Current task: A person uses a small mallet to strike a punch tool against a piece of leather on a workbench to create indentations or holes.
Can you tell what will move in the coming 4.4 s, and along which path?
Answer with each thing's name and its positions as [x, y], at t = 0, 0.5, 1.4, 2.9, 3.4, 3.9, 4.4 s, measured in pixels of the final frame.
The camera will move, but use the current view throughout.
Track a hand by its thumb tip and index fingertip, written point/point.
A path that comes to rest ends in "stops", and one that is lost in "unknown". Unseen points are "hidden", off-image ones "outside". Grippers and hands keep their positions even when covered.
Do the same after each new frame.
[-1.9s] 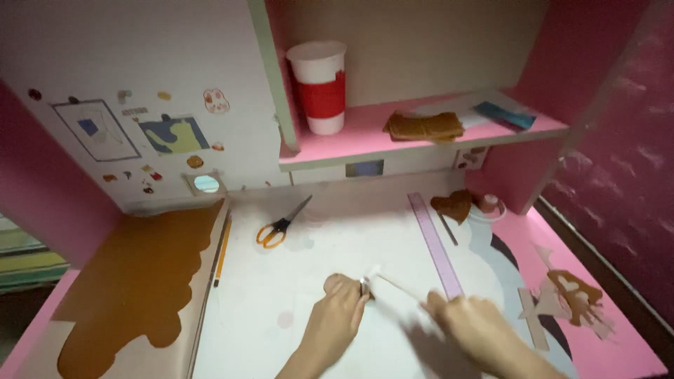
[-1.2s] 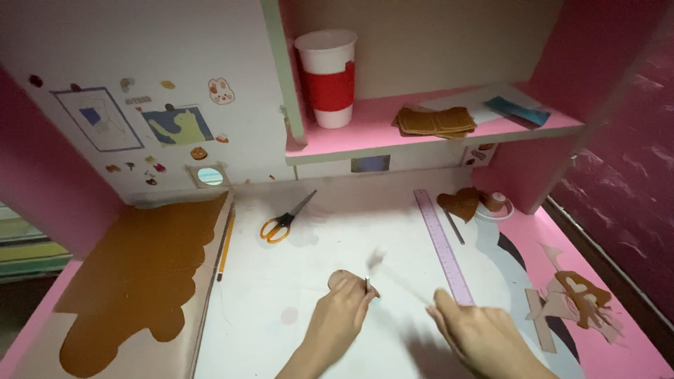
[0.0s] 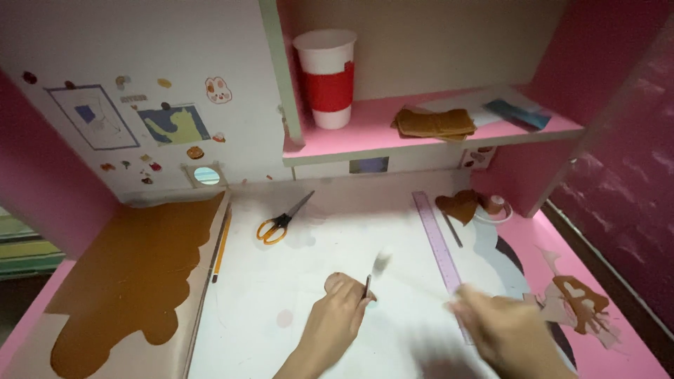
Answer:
small white mallet: [411, 281] [443, 240] [361, 237] [351, 247] [351, 249] [347, 253] [347, 253]
metal punch tool: [366, 286] [357, 286] [349, 279] [345, 280] [337, 277] [328, 273] [341, 280]
left hand: [366, 301]/[368, 301] [364, 293]/[369, 305] [350, 286]/[350, 295] [346, 287]/[338, 298] [342, 283]/[337, 289] [334, 280]/[330, 285] [345, 285]/[339, 292]
right hand: [456, 312]/[462, 302] [465, 282]/[456, 289] [366, 289]/[377, 279] [363, 288]/[377, 284] [369, 290]/[373, 283] [371, 289]/[380, 286] [361, 289]/[383, 287]

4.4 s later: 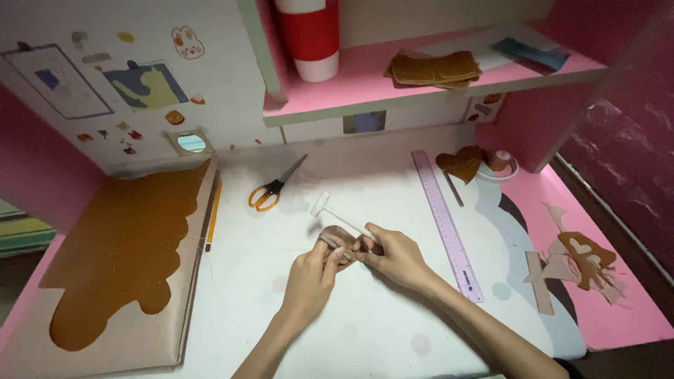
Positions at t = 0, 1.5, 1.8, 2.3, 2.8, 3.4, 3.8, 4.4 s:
small white mallet: [339, 218] [358, 200] [356, 201] [337, 216] [340, 212] [340, 211] [340, 213] [352, 209]

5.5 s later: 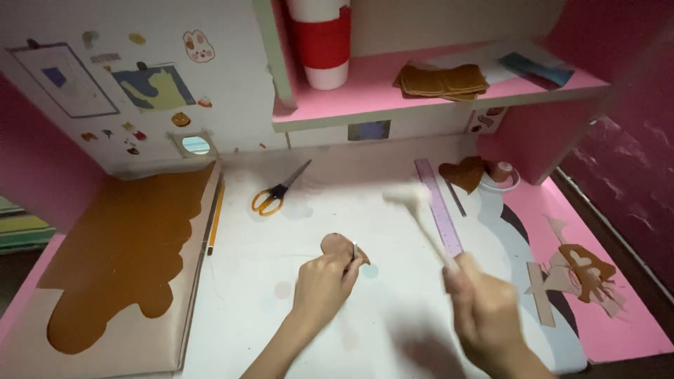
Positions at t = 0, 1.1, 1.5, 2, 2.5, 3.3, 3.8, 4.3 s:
small white mallet: [424, 224] [427, 211] [381, 261] [432, 222] [407, 232] [396, 245] [389, 259] [424, 208]
left hand: [357, 262]/[349, 258] [359, 262]/[350, 266] [360, 264]/[352, 263] [356, 261]/[347, 275] [358, 265]/[357, 266] [356, 267]/[347, 278] [358, 265]/[359, 270] [354, 265]/[358, 270]
right hand: [458, 276]/[448, 293] [465, 257]/[461, 257] [409, 288]/[430, 280] [474, 256]/[460, 262] [447, 276]/[451, 248] [432, 272]/[444, 269] [419, 290]/[436, 286] [457, 253]/[456, 277]

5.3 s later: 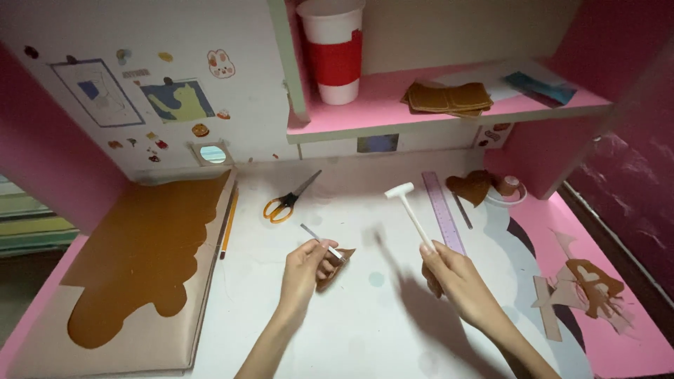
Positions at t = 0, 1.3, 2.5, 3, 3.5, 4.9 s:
small white mallet: [413, 216] [361, 230] stops
metal punch tool: [321, 242] [348, 254] [355, 268] [356, 264] stops
heart-shaped brown leather piece: [333, 268] [359, 262] stops
left hand: [325, 243]/[338, 248] [353, 260]/[355, 273] [360, 269]/[358, 281] stops
right hand: [423, 247]/[434, 278] [371, 277]/[382, 272] stops

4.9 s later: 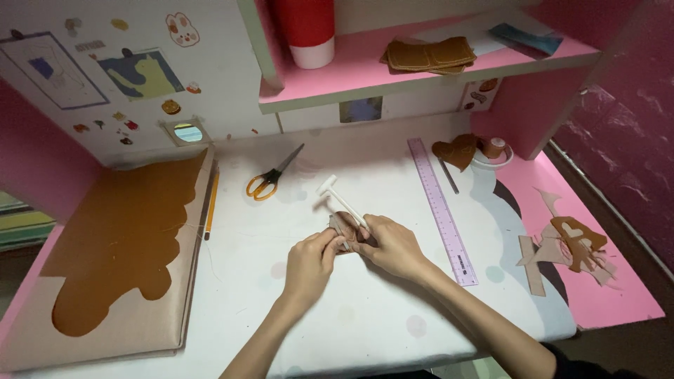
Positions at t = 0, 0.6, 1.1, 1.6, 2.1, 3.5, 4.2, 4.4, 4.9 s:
small white mallet: [341, 202] [363, 196] [389, 229] [404, 207] [427, 178] [384, 231] [392, 220] [438, 166] [385, 215]
metal punch tool: [339, 231] [344, 234] [347, 231] [349, 232] [349, 233] [350, 235] [349, 232] [347, 232] [353, 236]
right hand: [356, 247]/[365, 240] [382, 218]/[380, 241] [417, 258]/[435, 266] [440, 258]/[431, 230] [451, 229]/[464, 231] [408, 266]/[431, 267] [430, 234]/[434, 255] [470, 214]/[463, 224] [425, 249]/[431, 239]

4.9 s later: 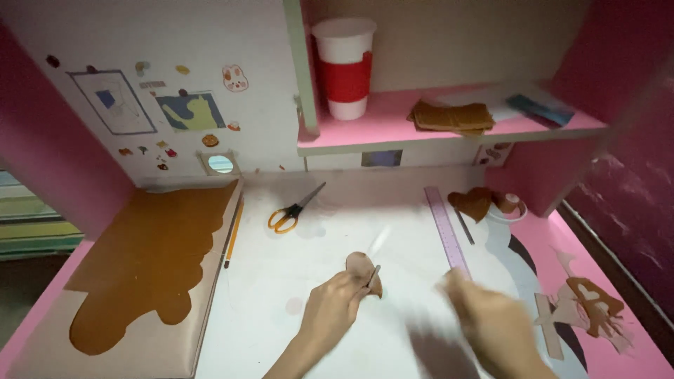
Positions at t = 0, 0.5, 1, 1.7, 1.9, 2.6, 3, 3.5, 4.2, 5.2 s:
small white mallet: [405, 260] [425, 244] [414, 240] [366, 248] [366, 248] [366, 249] [383, 246] [401, 278] [407, 284] [483, 238]
metal punch tool: [373, 278] [332, 258] [344, 260] [352, 272] [356, 274] [359, 275] [366, 274] [369, 277] stops
heart-shaped brown leather piece: [363, 274] [348, 277] [357, 279] [367, 272] stops
left hand: [361, 289]/[370, 293] [345, 262]/[349, 273] [354, 268]/[359, 271] [360, 279]/[356, 290] [361, 281]/[359, 288] [365, 281]/[361, 290] [371, 283]/[365, 292] [374, 284]/[365, 296] stops
right hand: [444, 297]/[450, 287] [447, 279]/[457, 298] [414, 279]/[436, 290] [377, 291]/[394, 284] [379, 292]/[390, 285] [379, 292]/[389, 285] [391, 279]/[401, 283] [440, 324]/[441, 303] [439, 315]/[453, 318] [492, 308]/[478, 302]

